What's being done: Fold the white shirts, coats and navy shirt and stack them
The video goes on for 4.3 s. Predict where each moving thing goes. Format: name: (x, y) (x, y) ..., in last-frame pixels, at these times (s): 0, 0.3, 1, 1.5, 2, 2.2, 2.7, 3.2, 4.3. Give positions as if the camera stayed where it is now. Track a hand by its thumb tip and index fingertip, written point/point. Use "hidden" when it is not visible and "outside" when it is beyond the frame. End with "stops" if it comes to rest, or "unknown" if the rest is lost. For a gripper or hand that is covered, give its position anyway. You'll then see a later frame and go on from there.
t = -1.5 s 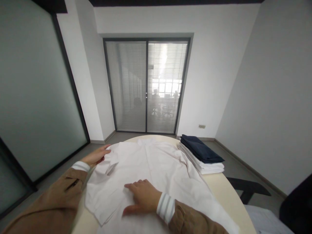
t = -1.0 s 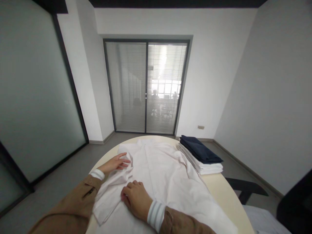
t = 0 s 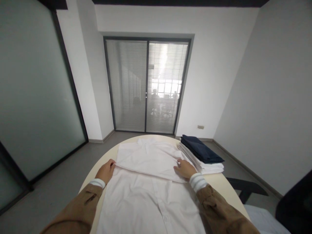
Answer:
left hand: (115, 164)/(116, 165) (111, 166)/(114, 165) (117, 162)/(120, 159) (126, 168)/(128, 160) (126, 178)/(126, 164) (126, 179)/(125, 166) (125, 162)/(124, 163) (122, 168)/(121, 166) (166, 185)/(163, 170)
right hand: (175, 167)/(177, 163) (178, 170)/(177, 166) (185, 212)/(176, 169) (191, 213)/(183, 179) (188, 208)/(181, 175) (196, 221)/(181, 176) (178, 179)/(181, 179) (179, 186)/(176, 174) (200, 190)/(206, 194)

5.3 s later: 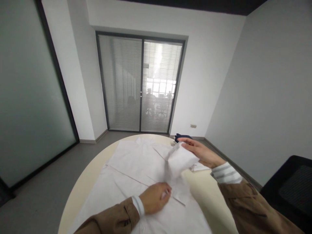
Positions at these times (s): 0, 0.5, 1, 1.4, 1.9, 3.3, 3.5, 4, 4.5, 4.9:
white long-sleeved shirt: (143, 182) (143, 180) (141, 174) (140, 175) (141, 175) (146, 179) (146, 179) (145, 179) stops
left hand: (171, 197)/(173, 192) (159, 181)/(157, 175) (148, 175)/(153, 171) (149, 170)/(149, 161) (153, 180)/(155, 179) (131, 179)/(133, 188) (132, 180)/(125, 198) (136, 191)/(140, 182) (127, 179)/(129, 174) (119, 181)/(121, 176)
right hand: (182, 144)/(178, 141) (171, 156)/(170, 156) (166, 148)/(166, 151) (167, 141)/(167, 139) (169, 147)/(169, 145) (177, 158)/(175, 158) (177, 158)/(175, 157) (164, 155)/(161, 153) (163, 150)/(163, 148) (158, 155)/(160, 150)

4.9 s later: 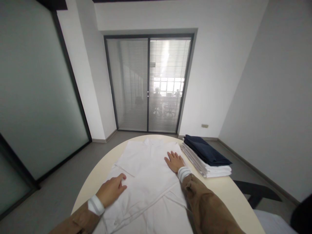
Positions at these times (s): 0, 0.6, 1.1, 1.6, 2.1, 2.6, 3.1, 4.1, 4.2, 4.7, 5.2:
white long-sleeved shirt: (150, 183) (151, 181) (150, 179) (149, 178) (151, 175) (151, 177) (151, 178) (152, 179) (152, 179) (158, 179) (164, 179)
left hand: (124, 185)/(126, 179) (131, 193)/(135, 177) (134, 174)/(135, 163) (136, 171)/(136, 160) (137, 164)/(135, 156) (134, 180)/(132, 179) (126, 172)/(125, 168) (121, 164)/(119, 165) (123, 161)/(121, 160) (143, 154)/(141, 151) (150, 156)/(150, 153)
right hand: (165, 158)/(168, 153) (171, 158)/(175, 154) (167, 152)/(170, 147) (166, 148)/(169, 144) (158, 161)/(165, 154) (164, 160)/(167, 156) (158, 171)/(158, 162) outside/(135, 199) outside/(134, 199) (131, 209)/(136, 209) (151, 203)/(157, 204)

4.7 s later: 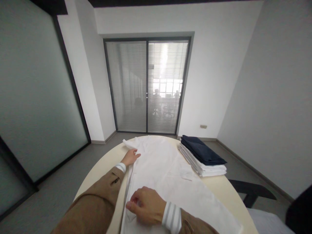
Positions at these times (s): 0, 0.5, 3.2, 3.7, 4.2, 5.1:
white long-sleeved shirt: (154, 178) (159, 178) (159, 174) (159, 179) (160, 183) (160, 183)
left hand: (140, 154)/(138, 152) (147, 156)/(147, 153) (127, 142)/(127, 139) (145, 162)/(142, 155) (150, 177)/(145, 166) (154, 211)/(152, 187)
right hand: (126, 206)/(131, 207) (146, 200)/(152, 201) outside/(176, 223) outside/(172, 233) outside/(162, 231) (154, 223)/(164, 223)

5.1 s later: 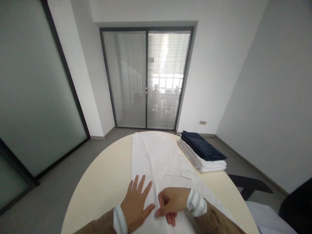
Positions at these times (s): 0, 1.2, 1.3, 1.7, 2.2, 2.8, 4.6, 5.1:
white long-sleeved shirt: (161, 178) (160, 178) (160, 178) (158, 179) (155, 179) (149, 176) (147, 177) (145, 177)
left hand: (154, 205)/(152, 182) (157, 190)/(159, 172) (158, 193)/(160, 175) (154, 181)/(155, 168) (154, 173)/(150, 162) (149, 172)/(148, 161) unknown
right hand: (155, 218)/(164, 218) (182, 168)/(180, 161) (182, 168)/(180, 159) (180, 160)/(183, 161) (174, 152)/(176, 151) (153, 153)/(150, 149) (151, 159)/(147, 156) (149, 157)/(147, 155)

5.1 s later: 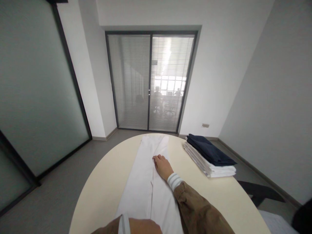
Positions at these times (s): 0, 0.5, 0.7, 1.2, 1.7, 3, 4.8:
white long-sleeved shirt: (152, 182) (155, 183) (156, 184) (157, 180) (157, 178) (160, 178) (161, 195)
right hand: (156, 161)/(153, 159) (158, 171)/(154, 161) (160, 172)/(156, 164) (176, 145)/(173, 141) (172, 142)/(171, 142) unknown

